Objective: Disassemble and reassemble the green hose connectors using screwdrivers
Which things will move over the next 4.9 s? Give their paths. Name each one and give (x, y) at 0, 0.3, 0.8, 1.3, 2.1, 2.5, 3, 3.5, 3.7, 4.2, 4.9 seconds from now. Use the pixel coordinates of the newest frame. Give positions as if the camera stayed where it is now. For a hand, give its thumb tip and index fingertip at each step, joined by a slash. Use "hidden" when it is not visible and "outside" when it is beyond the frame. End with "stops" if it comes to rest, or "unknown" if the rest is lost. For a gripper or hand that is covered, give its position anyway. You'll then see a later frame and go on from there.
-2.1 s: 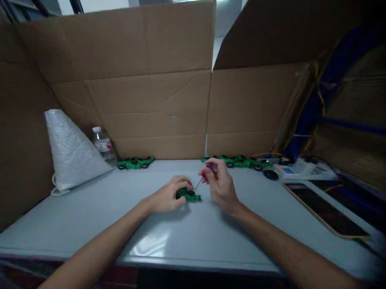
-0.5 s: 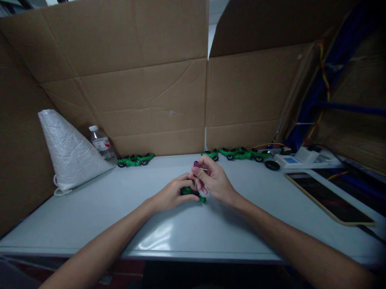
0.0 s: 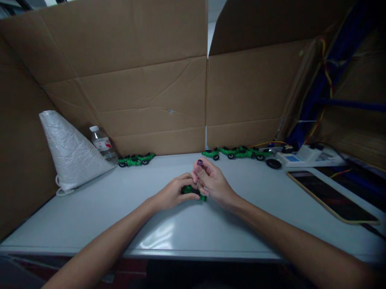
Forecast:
green toy car: (192, 193) (192, 193) (193, 193) (192, 190) (179, 172) (176, 173) (172, 170) (171, 166) (169, 165) (170, 167) (170, 169)
purple-handled screwdriver: (199, 169) (198, 171) (199, 170) (205, 167) (207, 169) (208, 168) (203, 170) (192, 174) (196, 175) (191, 176) (190, 177)
left hand: (200, 200)/(201, 194) (199, 201)/(201, 195) (196, 192)/(194, 175) (194, 192)/(193, 177) (185, 176)/(182, 170) (178, 166)/(184, 169) (179, 169)/(180, 168) (180, 168)/(179, 168) (178, 166)/(179, 169) (180, 169)/(179, 169) (181, 172)/(178, 176)
right hand: (197, 166)/(197, 173) (199, 165)/(193, 178) (195, 168)/(193, 175) (201, 165)/(205, 168) (199, 165)/(200, 168) (203, 163)/(203, 166) (195, 167)/(196, 173) (193, 175)/(197, 184) (191, 177)/(196, 183) (190, 179)/(193, 187) (190, 173)/(190, 179)

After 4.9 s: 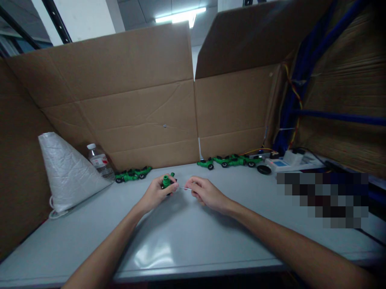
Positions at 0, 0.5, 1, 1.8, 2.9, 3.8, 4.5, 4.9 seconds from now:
green toy car: (168, 181) (168, 185) (166, 181) (163, 179) (168, 185) (170, 186) (179, 192) (180, 191)
left hand: (179, 184)/(176, 188) (181, 189)/(180, 191) (178, 183)/(175, 185) (176, 180)/(171, 183) (172, 176)/(172, 179) (175, 180)/(174, 182) (179, 183)/(182, 186) (182, 183)/(183, 189)
right hand: (188, 184)/(188, 190) (192, 189)/(186, 189) (189, 177)/(188, 178) (188, 186)/(191, 184) (191, 185)/(193, 194) (190, 197)/(193, 199) (183, 194)/(185, 192) (186, 191)/(189, 193)

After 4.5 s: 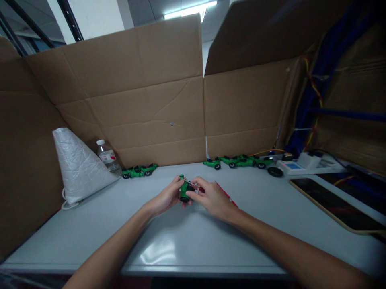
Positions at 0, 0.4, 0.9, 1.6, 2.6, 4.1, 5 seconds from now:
green toy car: (185, 190) (185, 189) (177, 184) (183, 185) stops
purple-handled screwdriver: (194, 185) (196, 185) (196, 187) (195, 181) (207, 173) (202, 184) (199, 183)
small black toy car part: hidden hidden (194, 188) (190, 185) (194, 197) (196, 201) (195, 196)
left hand: (185, 181)/(188, 184) (188, 181)/(188, 187) (178, 174)/(180, 179) (184, 184)/(186, 178) (197, 205)/(199, 198) (199, 207)/(197, 206) (197, 201)/(195, 200)
right hand: (189, 192)/(191, 191) (192, 189)/(195, 192) (194, 192)/(197, 194) (191, 188)/(195, 193) (200, 174)/(200, 169) (196, 189)/(198, 191) (195, 188)/(197, 190)

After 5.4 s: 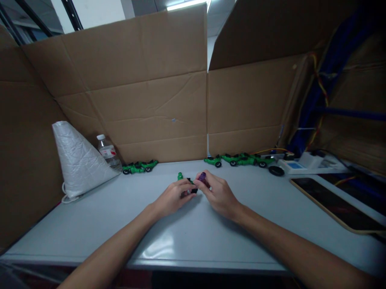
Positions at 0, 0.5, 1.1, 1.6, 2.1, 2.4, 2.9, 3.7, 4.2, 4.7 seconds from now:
purple-handled screwdriver: (202, 177) (201, 177) (201, 173) (204, 171) (213, 164) (202, 177) (202, 180) (205, 180) (200, 188) (207, 174)
small black toy car part: (194, 190) (194, 190) (199, 193) (200, 195) (195, 184) (192, 178) (194, 182) (199, 191) (201, 188) (204, 186)
left hand: (196, 195)/(200, 191) (195, 195)/(199, 190) (197, 196)/(204, 195) (199, 195)/(205, 198) (196, 188)/(197, 183) (192, 181)/(191, 178) (197, 184)/(195, 182) (199, 196)/(202, 192) (187, 184)/(188, 177) (190, 187)/(190, 183)
right hand: (196, 182)/(197, 185) (196, 181)/(198, 184) (197, 175)/(196, 178) (201, 169)/(205, 166) (209, 167)/(207, 166) (195, 182)/(195, 181) (198, 183)/(201, 188) (207, 185)/(207, 183) (197, 194)/(199, 190) (202, 174)/(204, 179)

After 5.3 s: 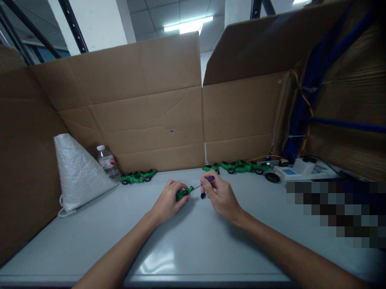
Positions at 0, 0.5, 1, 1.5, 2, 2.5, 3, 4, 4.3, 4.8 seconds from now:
green toy car: (183, 193) (197, 211) (201, 215) (197, 214) (197, 214) (200, 212) (196, 213) (198, 215) (198, 210) (199, 224)
purple-handled screwdriver: (207, 181) (204, 187) (204, 188) (204, 189) (201, 185) (198, 186) (199, 186) (200, 187) (200, 186) (198, 193)
left hand: (190, 197)/(189, 193) (203, 221)/(203, 217) (207, 225)/(208, 220) (205, 223)/(207, 219) (205, 221)/(203, 219) (204, 221)/(207, 217) (204, 221)/(207, 217) (205, 222)/(208, 219) (203, 215)/(205, 213) (205, 236)/(212, 231)
right hand: (203, 180)/(203, 183) (199, 186)/(202, 193) (196, 190)/(200, 196) (196, 189)/(200, 195) (195, 186)/(194, 189) (198, 185)/(192, 189) (200, 182)/(197, 191) (199, 186)/(198, 201) (198, 186)/(199, 200) (198, 194)/(199, 207)

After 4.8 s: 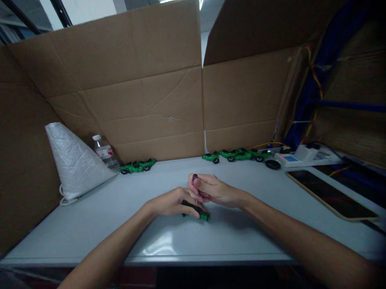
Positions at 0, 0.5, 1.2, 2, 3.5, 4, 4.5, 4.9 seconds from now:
green toy car: (195, 211) (197, 205) (192, 200) (192, 200) (194, 201) (194, 200) stops
purple-handled screwdriver: (195, 181) (201, 180) (195, 178) (196, 175) (198, 173) (197, 173) (198, 171) (194, 171)
left hand: (202, 220)/(210, 216) (205, 211)/(206, 208) (201, 206)/(203, 204) (200, 205)/(201, 205) (202, 206)/(204, 203) (202, 206)/(203, 202) (200, 203)/(194, 197) (201, 204)/(196, 198)
right hand: (195, 181)/(196, 194) (196, 172)/(195, 182) (194, 176)/(193, 181) (195, 172)/(193, 176) (193, 175)/(196, 173) (191, 175)/(195, 174) stops

